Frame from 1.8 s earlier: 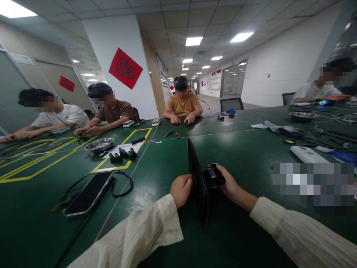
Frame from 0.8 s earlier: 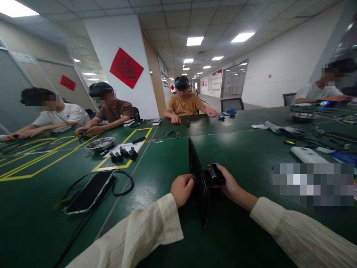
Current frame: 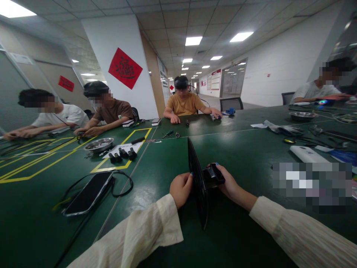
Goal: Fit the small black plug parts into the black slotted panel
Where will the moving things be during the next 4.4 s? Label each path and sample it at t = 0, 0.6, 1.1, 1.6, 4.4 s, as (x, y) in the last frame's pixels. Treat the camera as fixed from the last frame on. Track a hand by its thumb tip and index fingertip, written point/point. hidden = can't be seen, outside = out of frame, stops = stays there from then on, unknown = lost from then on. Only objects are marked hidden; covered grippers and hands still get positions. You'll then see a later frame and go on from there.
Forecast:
black slotted panel: (197, 182) (198, 182) (198, 182) (198, 183) (191, 179)
small black plug part: (214, 176) (214, 175) (215, 176) (214, 176) (210, 166)
right hand: (215, 164)/(209, 167) (215, 164)/(208, 167) (215, 164)/(209, 167) (215, 164)/(209, 167) (203, 172)/(206, 154)

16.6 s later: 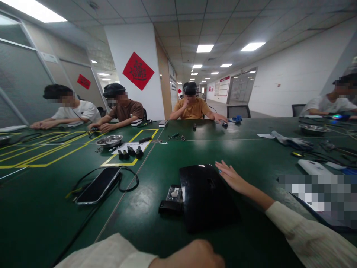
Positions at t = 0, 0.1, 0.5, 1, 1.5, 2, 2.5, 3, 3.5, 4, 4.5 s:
small black plug part: (172, 201) (172, 201) (172, 201) (172, 201) (172, 201) (174, 197) (176, 181) (206, 167) (213, 162) (210, 170) (209, 175)
right hand: (220, 171)/(213, 165) (219, 174)/(212, 167) (223, 168)/(216, 162) (205, 189)/(195, 182) (177, 224)/(165, 198) (176, 215)/(166, 192) (179, 186)/(175, 178) (213, 156)/(209, 159) (217, 161)/(216, 159) (211, 171)/(209, 159) (208, 177)/(203, 164)

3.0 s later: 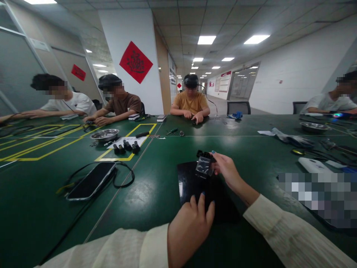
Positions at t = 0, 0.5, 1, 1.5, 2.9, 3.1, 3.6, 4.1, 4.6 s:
small black plug part: (205, 165) (212, 160) (209, 168) (208, 172) (208, 169) (208, 170) (208, 170) (208, 171) (215, 167)
left hand: (209, 220)/(213, 204) (207, 230)/(213, 204) (207, 226)/(212, 204) (209, 224)/(212, 205) (207, 224)/(212, 205) (208, 224)/(212, 204) (208, 227)/(212, 205) (217, 224)/(208, 207) (180, 163)/(180, 155)
right hand: (212, 153)/(207, 155) (216, 158)/(215, 156) (209, 168)/(207, 156) (206, 175)/(201, 161) (208, 169)/(201, 157) (205, 172)/(198, 161) (204, 173)/(198, 161) (203, 171)/(199, 162) (222, 158)/(214, 152)

